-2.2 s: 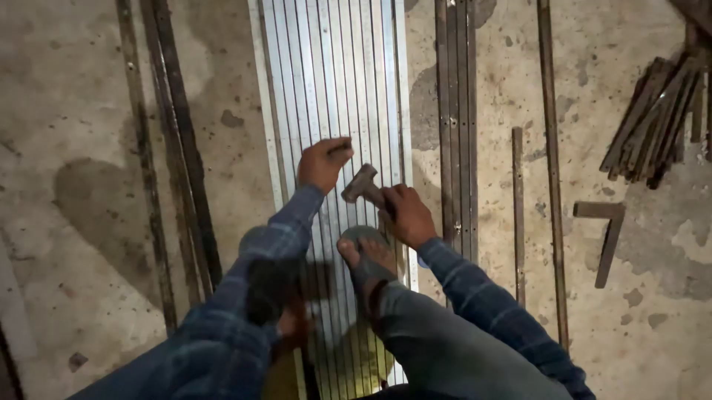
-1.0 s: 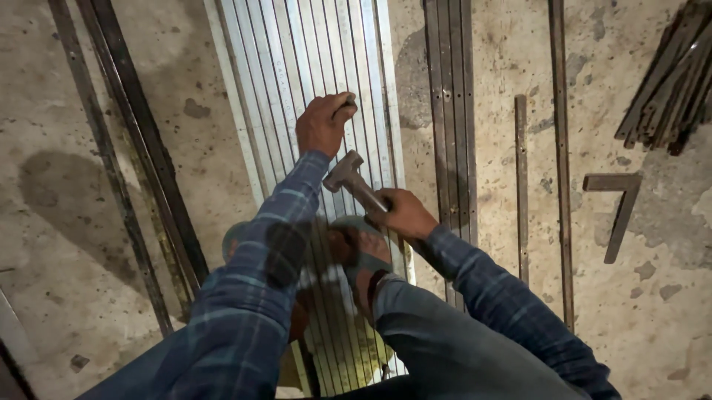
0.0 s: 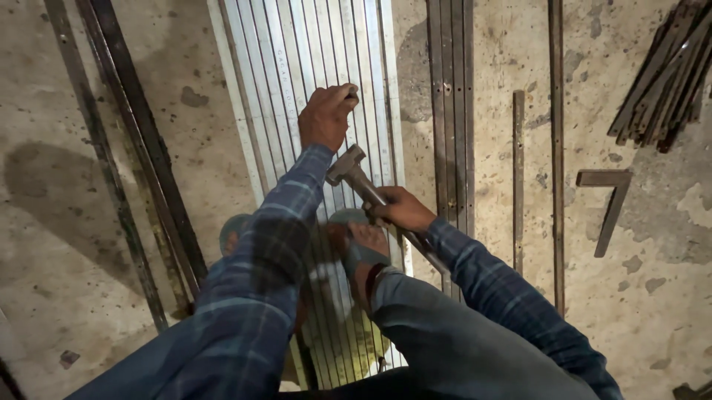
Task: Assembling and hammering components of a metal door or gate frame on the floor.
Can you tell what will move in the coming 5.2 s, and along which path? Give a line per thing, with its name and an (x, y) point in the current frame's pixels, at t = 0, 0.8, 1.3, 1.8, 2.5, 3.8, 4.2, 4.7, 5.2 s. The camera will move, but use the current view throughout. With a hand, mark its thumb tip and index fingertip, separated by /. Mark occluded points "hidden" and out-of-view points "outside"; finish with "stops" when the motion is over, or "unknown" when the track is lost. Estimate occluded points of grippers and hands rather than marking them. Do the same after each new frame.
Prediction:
steel hammer: (373, 197) (419, 150) (398, 182) (393, 184) (408, 165) (393, 186) (395, 183) (418, 141) (397, 194)
small metal punch: (348, 93) (357, 105) (344, 90) (360, 92) (369, 98) (372, 89) (373, 94) (379, 98) (385, 89)
left hand: (354, 102)/(353, 92) (356, 110)/(359, 99) (349, 95)/(351, 87) (365, 98)/(365, 89) (366, 102)/(371, 94) (377, 95)/(375, 86) (377, 99)/(377, 93) (375, 101)/(380, 93) (392, 94)/(391, 86)
right hand: (374, 212)/(366, 207) (411, 170)/(415, 172) (397, 182)/(392, 192) (396, 180)/(390, 196) (404, 169)/(400, 178) (392, 189)/(389, 198) (395, 186)/(394, 196) (406, 149)/(420, 152) (396, 199)/(391, 205)

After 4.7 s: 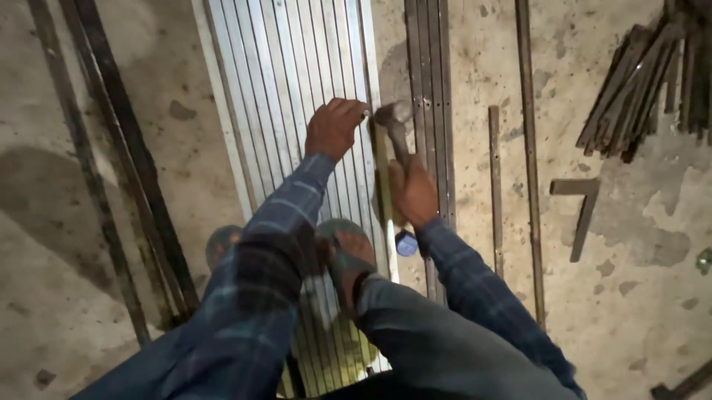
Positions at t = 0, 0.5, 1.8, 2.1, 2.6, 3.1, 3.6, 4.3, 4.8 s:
steel hammer: (402, 153) (383, 205) (414, 185) (408, 152) (378, 208) (385, 198) (386, 190) (360, 154) (386, 36)
small metal punch: (364, 113) (369, 105) (381, 108) (364, 109) (337, 111) (318, 141) (307, 126) outside outside
left hand: (360, 116)/(365, 109) (376, 109)/(375, 102) (376, 114)/(383, 104) (371, 117)/(377, 111) (344, 117)/(347, 108) (325, 146)/(322, 137) (314, 130)/(310, 121) outside outside
right hand: (390, 161)/(403, 164) (382, 210)/(377, 215) (411, 198)/(418, 187) (402, 166)/(417, 163) (378, 216)/(376, 215) (384, 195)/(386, 207) (386, 188)/(387, 199) (351, 157)/(351, 160) (385, 22)/(382, 50)

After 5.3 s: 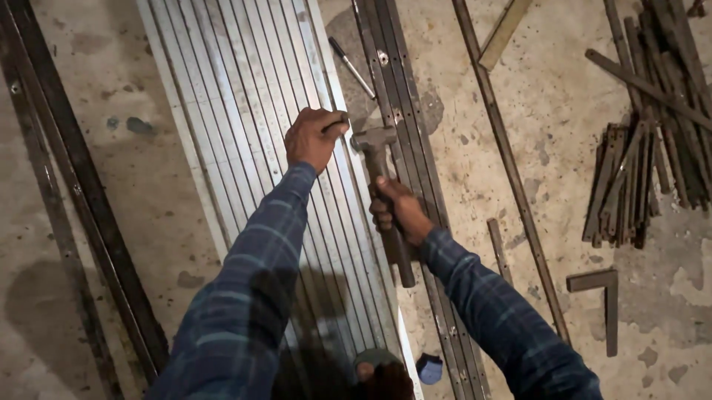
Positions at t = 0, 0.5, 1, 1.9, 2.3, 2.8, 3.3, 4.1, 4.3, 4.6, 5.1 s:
steel hammer: (382, 187) (382, 187) (422, 153) (370, 223) (371, 223) (370, 223) (371, 223) (380, 173) (370, 220) (358, 234) (359, 232)
small metal punch: (338, 121) (340, 120) (347, 128) (321, 122) (321, 124) (323, 122) (323, 122) (329, 130) (310, 124) stops
left hand: (346, 128)/(342, 118) (344, 128)/(341, 118) (342, 133)/(346, 122) (329, 127)/(326, 113) (329, 130)/(327, 118) (328, 129)/(327, 120) (328, 129)/(327, 120) (327, 134)/(330, 127) (319, 129)/(318, 121) stops
right hand: (378, 177)/(378, 194) (379, 178)/(373, 195) (399, 169)/(417, 156) (366, 219)/(368, 237) (366, 219)/(365, 234) (366, 218)/(366, 235) (366, 219)/(367, 234) (373, 178)/(382, 187) (366, 223)/(370, 232) (355, 235)/(356, 245) (356, 233)/(354, 244)

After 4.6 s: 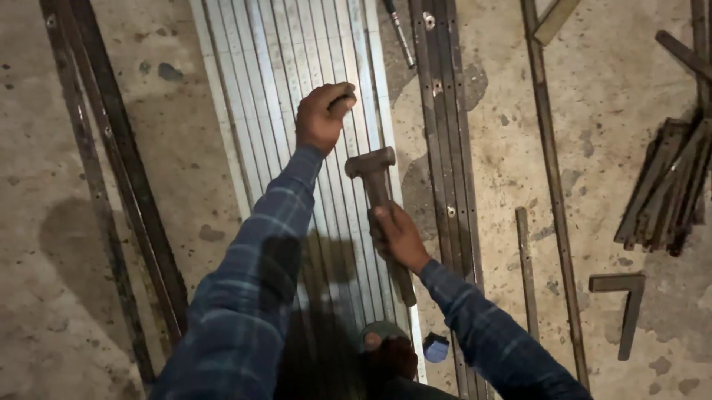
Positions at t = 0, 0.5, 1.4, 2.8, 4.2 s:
steel hammer: (380, 209) (382, 207) (426, 145) (381, 215) (373, 188)
small metal punch: (344, 94) (346, 94) (356, 100) (337, 97) (316, 101)
left hand: (352, 101)/(350, 89) (354, 100)/(352, 91) (352, 106)/(355, 94) (341, 103)/(342, 96) (323, 107)/(321, 97)
right hand: (378, 209)/(377, 219) (379, 207)/(375, 218) (407, 177)/(403, 176) (376, 219)/(377, 223) (372, 184)/(369, 202)

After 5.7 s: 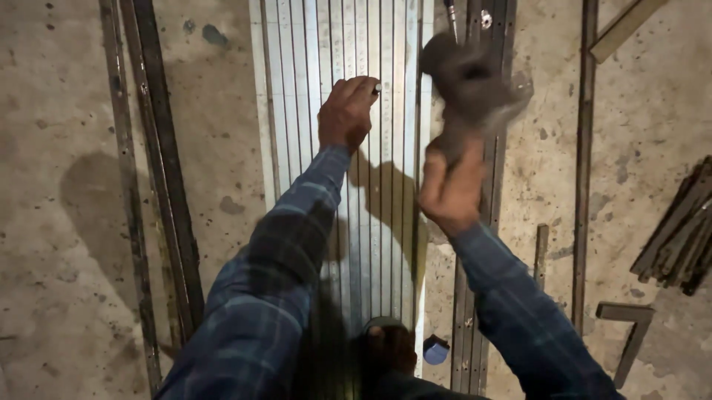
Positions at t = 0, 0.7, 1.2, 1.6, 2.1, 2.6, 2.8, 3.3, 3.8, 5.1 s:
steel hammer: (463, 120) (393, 200) (395, 196) (395, 195) (396, 194) (405, 180) (455, 135) (410, 186) (406, 188) (415, 137)
small metal punch: (376, 89) (347, 86) (367, 80) (370, 79) (371, 79) (378, 87) (378, 88) (362, 82) (353, 87) (356, 90)
left hand: (373, 93)/(376, 84) (353, 94)/(349, 82) (372, 86)/(371, 77) (373, 86)/(373, 77) (373, 86)/(373, 79) (373, 91)/(378, 84) (374, 92)/(377, 85) (369, 88)/(368, 78) (359, 91)/(358, 83) (353, 95)/(358, 88)
right hand: (428, 148)/(451, 130) (390, 198)/(387, 210) (392, 194)/(389, 207) (393, 195)/(389, 207) (393, 195)/(390, 207) (403, 188)/(401, 194) (436, 161)/(445, 151) (406, 188)/(405, 190) (401, 190)/(394, 195) (406, 146)/(412, 161)

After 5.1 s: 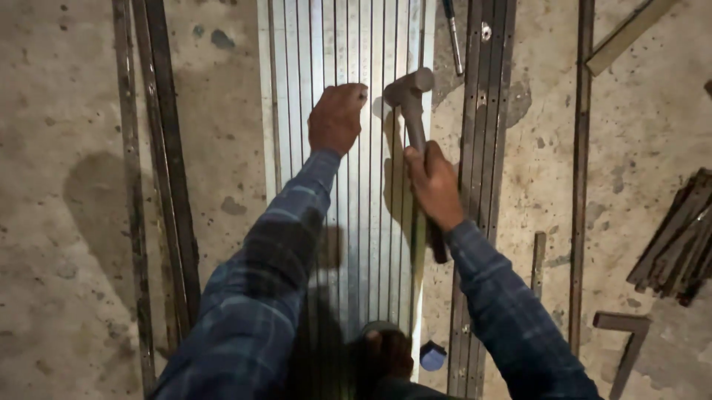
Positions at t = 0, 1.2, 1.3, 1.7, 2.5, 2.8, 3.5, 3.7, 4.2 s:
steel hammer: (418, 142) (396, 193) (396, 193) (396, 194) (418, 143) (389, 203) (387, 198) (386, 198) (412, 133)
small metal punch: (362, 94) (350, 89) (350, 89) (351, 90) (349, 94) (330, 100) (338, 88) (337, 88) (347, 89)
left hand: (359, 99)/(363, 92) (354, 94)/(354, 84) (354, 93)/(355, 86) (354, 95)/(354, 86) (347, 98)/(350, 89) (338, 106)/(336, 93) (343, 95)/(341, 83) (342, 93)/(341, 82) (340, 101)/(347, 87)
right hand: (409, 150)/(414, 165) (391, 197)/(393, 200) (392, 197)/(392, 199) (393, 197)/(391, 200) (407, 151)/(409, 164) (384, 207)/(384, 210) (384, 202)/(388, 205) (383, 202)/(387, 204) (402, 159)/(410, 161)

